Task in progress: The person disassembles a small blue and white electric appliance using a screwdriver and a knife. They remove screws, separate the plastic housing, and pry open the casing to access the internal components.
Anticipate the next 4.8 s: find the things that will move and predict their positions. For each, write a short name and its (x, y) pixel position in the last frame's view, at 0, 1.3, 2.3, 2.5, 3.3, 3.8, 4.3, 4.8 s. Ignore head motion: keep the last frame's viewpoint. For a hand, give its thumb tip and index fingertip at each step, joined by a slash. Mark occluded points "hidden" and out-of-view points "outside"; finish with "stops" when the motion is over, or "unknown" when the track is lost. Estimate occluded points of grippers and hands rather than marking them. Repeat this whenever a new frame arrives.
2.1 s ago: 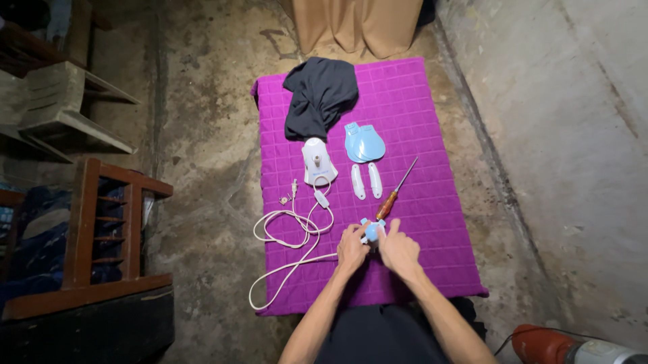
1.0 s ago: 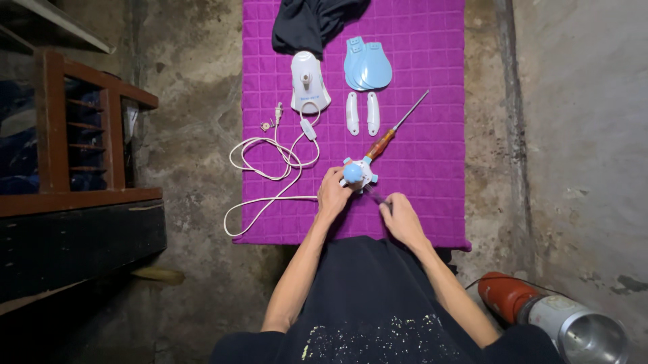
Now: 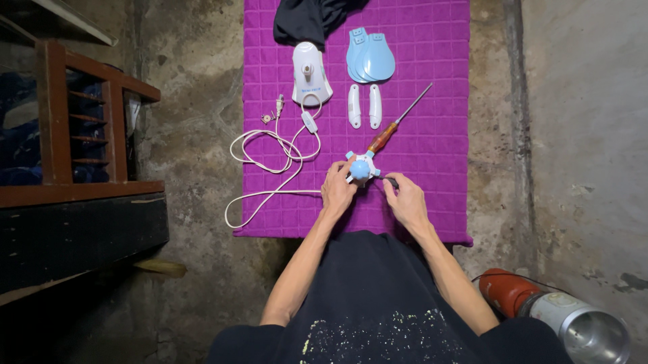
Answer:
blue and white fan motor with cord: (360, 169) (370, 172) (358, 179) (359, 182) (356, 182) (359, 182) (363, 181) (363, 176)
small black screwdriver: (388, 181) (411, 168) (394, 168) (385, 173) (386, 176) (382, 174) (378, 174) hidden
left hand: (363, 180)/(354, 156) (368, 187)/(354, 146) (351, 189)/(338, 164) (367, 201)/(334, 182) (366, 190)/(356, 170) (369, 192)/(358, 169) (369, 192)/(360, 168) (370, 185)/(362, 163)
right hand: (385, 182)/(389, 176) (411, 168)/(413, 163) (390, 173)/(396, 164) (378, 174)/(385, 169) (383, 178)/(389, 170) (378, 177)/(383, 167) (377, 166)/(390, 173) (376, 174)/(384, 174)

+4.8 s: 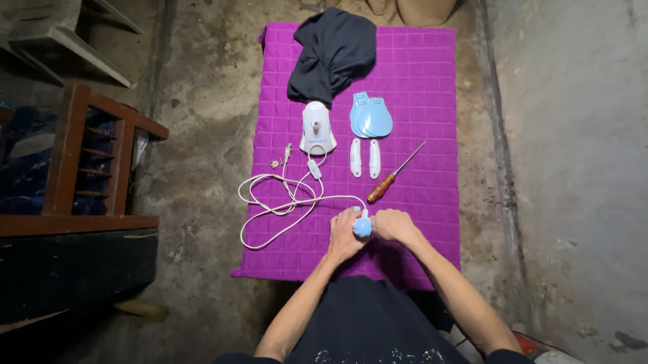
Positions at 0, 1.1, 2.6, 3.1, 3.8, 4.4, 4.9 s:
right hand: (374, 225)/(382, 226) (384, 227)/(389, 227) (375, 223)/(383, 213) (378, 224)/(379, 219) (377, 218)/(379, 219) (379, 219)/(379, 217) (377, 201)/(378, 192)

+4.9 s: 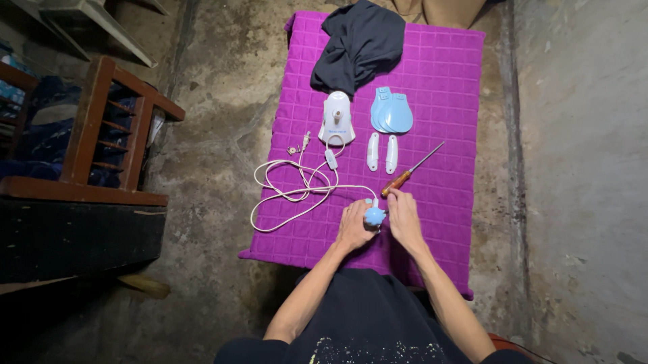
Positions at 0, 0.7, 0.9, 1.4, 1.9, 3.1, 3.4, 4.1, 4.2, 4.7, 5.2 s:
blue and white fan motor with cord: (375, 215) (371, 215) (372, 216) (370, 216) (367, 217) (366, 219) (365, 219) (351, 203) (351, 201) (354, 209) (368, 197)
left hand: (377, 228)/(371, 205) (376, 228)/(371, 204) (375, 230)/(369, 204) (375, 229)/(368, 205) (373, 229)/(367, 206) (372, 230)/(364, 207) (372, 229)/(364, 206) (348, 205)/(360, 193) (343, 199)/(364, 193) (342, 195)/(359, 200) (324, 196)/(352, 199)
right hand: (390, 195)/(391, 186) (382, 206)/(385, 194) (386, 210)/(387, 196) (380, 205)/(383, 205) (376, 208)/(380, 195) (382, 207)/(388, 194) (381, 212)/(378, 191) (397, 219)/(398, 208) (393, 213)/(404, 201) (352, 222)/(369, 191) (385, 187)/(381, 186)

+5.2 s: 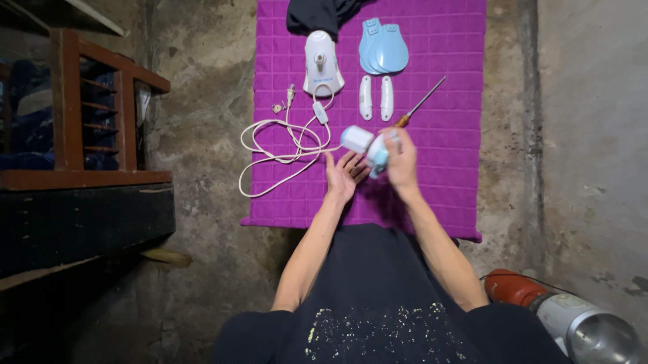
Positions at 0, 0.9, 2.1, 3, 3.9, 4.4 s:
blue and white fan motor with cord: (369, 148) (358, 155) (322, 165) (341, 166) (340, 177) (344, 193)
left hand: (323, 151)/(355, 150) (342, 140)/(364, 140) (323, 159)/(312, 150) (320, 154)/(345, 154) (341, 221)/(350, 160) (344, 249)/(357, 186)
right hand: (387, 134)/(382, 133) (370, 179)/(394, 143) (390, 155)/(396, 153) (354, 179)/(364, 159) (377, 180)/(340, 169) (394, 192)/(353, 184)

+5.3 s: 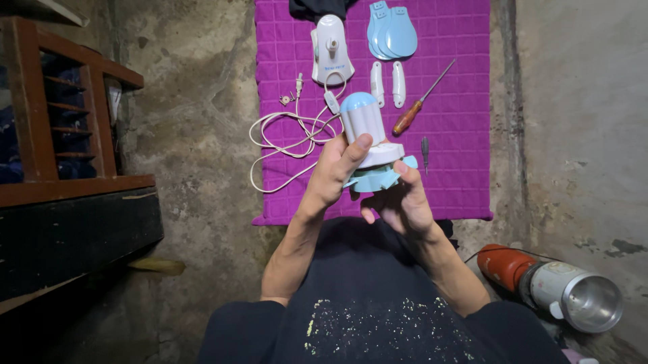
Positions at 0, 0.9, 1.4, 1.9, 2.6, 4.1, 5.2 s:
blue and white fan motor with cord: (370, 143) (368, 139) (379, 156) (377, 162) (377, 151) hidden hidden
left hand: (364, 138)/(380, 136) (346, 127)/(386, 135) (376, 183)/(387, 140) (392, 174)/(388, 130) (399, 152)/(375, 107) (360, 178)/(340, 158) (302, 266)/(276, 277)
right hand: (404, 160)/(370, 154) (401, 162)/(363, 155) (417, 157)/(376, 142) (399, 155)/(360, 159) (385, 151)/(360, 149) (355, 161)/(352, 144) (293, 275)/(280, 269)

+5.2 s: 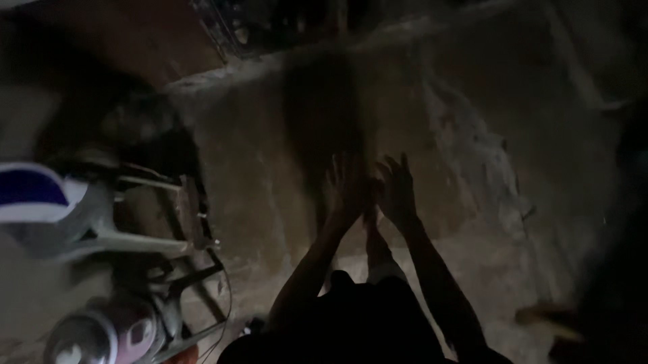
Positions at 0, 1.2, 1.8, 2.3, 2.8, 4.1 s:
large kitchen knife with black handle: hidden hidden hidden (386, 270) (409, 237) outside
left hand: (368, 181)/(352, 155) (345, 192)/(332, 167) (381, 207)/(393, 178) (377, 207)/(402, 180) (388, 201)/(416, 184) outside
right hand: (372, 175)/(376, 160) (402, 161)/(410, 149) (395, 228)/(405, 232) (365, 280)/(401, 288) (384, 245)/(412, 249) outside

